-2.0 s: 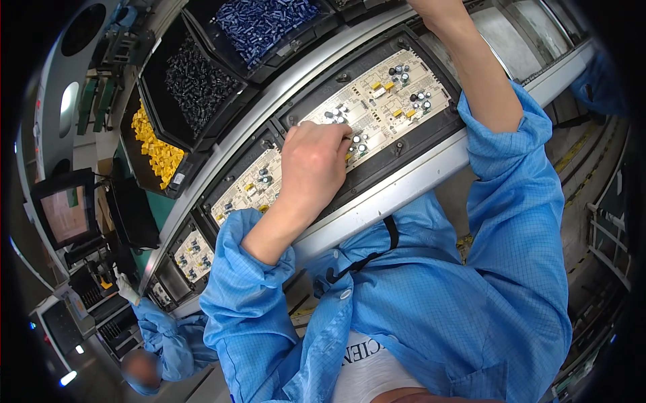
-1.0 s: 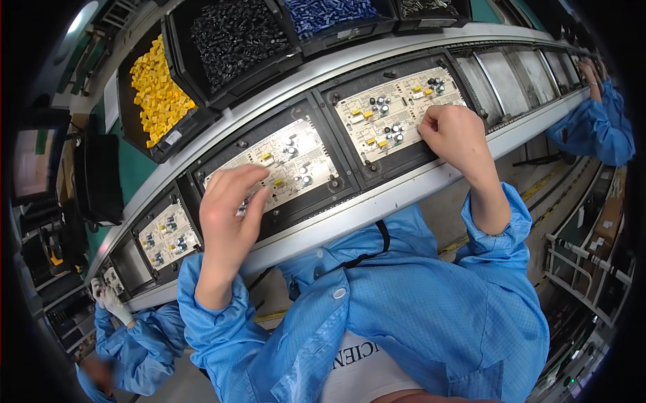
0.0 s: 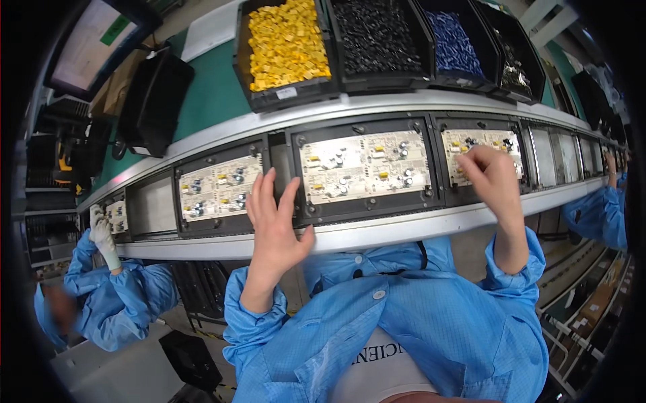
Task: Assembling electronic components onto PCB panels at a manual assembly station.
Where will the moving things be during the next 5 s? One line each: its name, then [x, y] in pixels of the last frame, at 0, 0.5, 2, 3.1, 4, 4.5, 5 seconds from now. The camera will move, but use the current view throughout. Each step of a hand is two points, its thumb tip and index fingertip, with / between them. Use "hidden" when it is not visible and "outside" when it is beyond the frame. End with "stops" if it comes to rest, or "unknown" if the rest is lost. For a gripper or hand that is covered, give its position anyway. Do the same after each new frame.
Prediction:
black carrier with PCB panel: [364, 165] [366, 165] [343, 166] stops
handful of yellow capacitors: hidden hidden [274, 50] [331, 141] [321, 129] [314, 123] [324, 125]
handful of small blue components: hidden hidden [433, 53] [421, 116] [405, 135] [395, 146] hidden
left hand: [306, 228]/[297, 181] [292, 175]/[286, 133] [257, 44]/[268, 43] [346, 144]/[346, 137] [343, 161]/[343, 160] [334, 123]/[337, 115] [324, 117]/[329, 112]
right hand: [460, 158]/[469, 165] [417, 198]/[425, 192] [428, 56]/[431, 53] [426, 103]/[422, 111] [404, 130]/[395, 130] [398, 142]/[394, 143] [402, 148]/[398, 142]

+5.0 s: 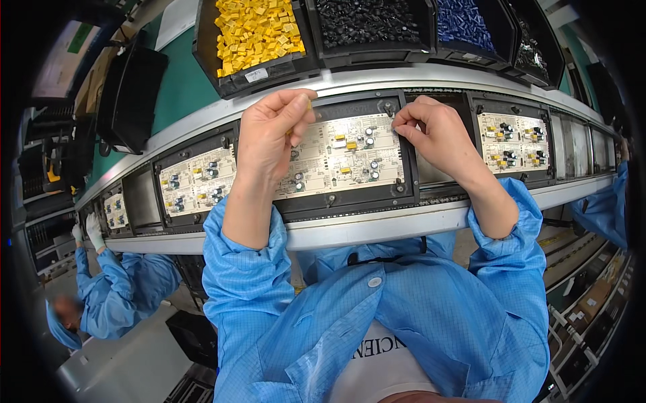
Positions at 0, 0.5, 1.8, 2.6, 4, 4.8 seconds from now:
handful of yellow capacitors: [307, 107] [319, 109] hidden [321, 184] [277, 154] [299, 149]
handful of small blue components: hidden hidden [409, 110] [406, 164] [398, 160] [417, 128]
left hand: [305, 98]/[313, 90] [318, 109]/[325, 100] [351, 180]/[355, 176] [316, 187]/[314, 186] [271, 156]/[280, 140] [294, 148]/[294, 148]
right hand: [403, 131]/[399, 124] [393, 131]/[389, 126] [410, 94]/[393, 99] [411, 163]/[398, 156] [407, 163]/[405, 156] [422, 117]/[409, 123]

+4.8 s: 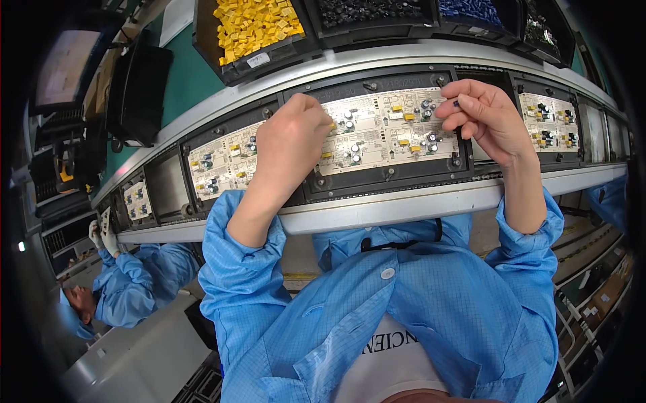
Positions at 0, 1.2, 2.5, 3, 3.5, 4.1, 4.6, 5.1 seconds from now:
handful of yellow capacitors: [331, 126] [279, 111] [293, 127] [333, 157] [336, 158] [333, 162] [335, 164] [323, 160]
left hand: [326, 126]/[326, 125] [293, 107]/[304, 92] [299, 125]/[306, 114] [333, 158]/[332, 150] [328, 158]/[330, 151] [324, 163]/[329, 154] [328, 161]/[331, 156] [303, 165]/[307, 156]
right hand: [461, 92]/[447, 98] [384, 118]/[375, 109] [404, 54]/[402, 43] outside outside outside outside/[415, 1] outside

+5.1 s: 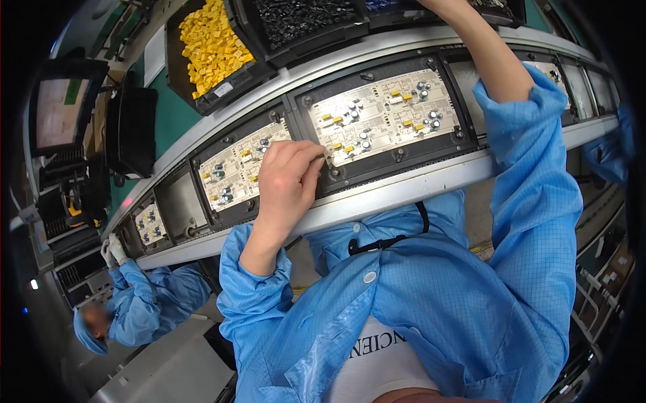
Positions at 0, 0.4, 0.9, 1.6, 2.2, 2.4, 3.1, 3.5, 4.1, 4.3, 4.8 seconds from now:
bin of yellow components: [212, 48] [212, 48] [212, 48] [212, 48] [200, 53] [206, 51] [167, 92] [166, 101] stops
bin of black components: [306, 20] [306, 20] [306, 20] [306, 20] [290, 7] [293, 5] [235, 45] [225, 46] stops
bin of blue components: [389, 6] [389, 6] [389, 6] [389, 6] [389, 6] outside [312, 5] [309, 14] stops
bin of wire-leaded components: [495, 9] [495, 9] [495, 9] [495, 9] [495, 9] outside outside outside stops
small blue component: hidden [402, 91] [404, 119] [381, 134] hidden hidden hidden hidden hidden hidden hidden
handful of dark wire-leaded components: hidden hidden hidden hidden hidden hidden hidden hidden outside outside [463, 43]
left hand: [316, 161]/[319, 150] [303, 100]/[304, 86] [306, 9]/[303, 4] [311, 21]/[298, 20] [242, 24]/[228, 1] [246, 27]/[226, 1] [179, 77]/[166, 53] [235, 68]/[233, 59] [221, 68]/[217, 66] [221, 76]/[218, 70] [331, 179]/[330, 171]
right hand: outside [404, 86]/[391, 78] [408, 121]/[401, 111] [393, 131]/[372, 108] [437, 10]/outside outside outside outside outside outside [460, 39]/[468, 54]

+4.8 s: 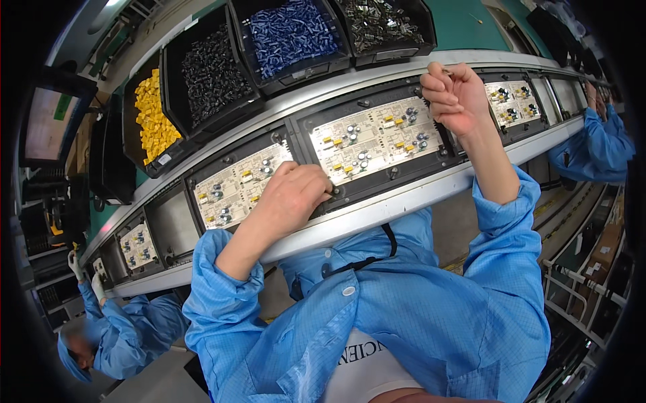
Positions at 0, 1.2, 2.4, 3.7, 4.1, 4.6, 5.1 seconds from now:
handful of dark wire-leaded components: [445, 72] [447, 107] hidden hidden [454, 99] [450, 98] [445, 120]
left hand: [326, 199]/[326, 190] [383, 120]/[389, 111] [286, 53]/[282, 41] [330, 97]/[339, 87] [397, 142]/[403, 141] [403, 139]/[416, 132] [334, 70]/[336, 57]
right hand: [443, 68]/[449, 81] [449, 95]/[455, 110] [429, 115]/[426, 115] [436, 105]/[439, 110] [456, 92]/[440, 89] [456, 97]/[442, 91] [447, 118]/[443, 116]

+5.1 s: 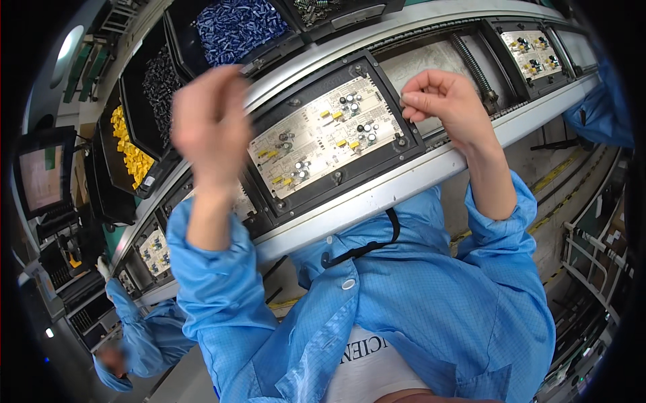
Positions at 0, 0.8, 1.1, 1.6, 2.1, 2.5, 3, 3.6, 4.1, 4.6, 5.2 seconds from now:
handful of dark wire-leaded components: [403, 98] hidden hidden [352, 75] [353, 94] [350, 100] [347, 92] [295, 105] [305, 113] hidden hidden
left hand: [235, 87]/[229, 72] [179, 99]/[176, 97] [161, 100]/[159, 99] [264, 149]/[268, 139] [270, 144]/[273, 138] [272, 144]/[280, 131] [274, 141]/[286, 123] [176, 113]/[170, 107] [172, 115]/[169, 108] [168, 116]/[167, 109] [163, 121]/[162, 111]
right hand: [404, 96]/[400, 92] [408, 117]/[415, 117] [402, 113]/[415, 114] [356, 74]/[339, 70] [356, 89]/[335, 84] [352, 93]/[333, 89] [348, 89]/[331, 81] [324, 105]/[308, 101] [318, 108]/[309, 102] [316, 108]/[317, 103] [315, 104]/[314, 97]

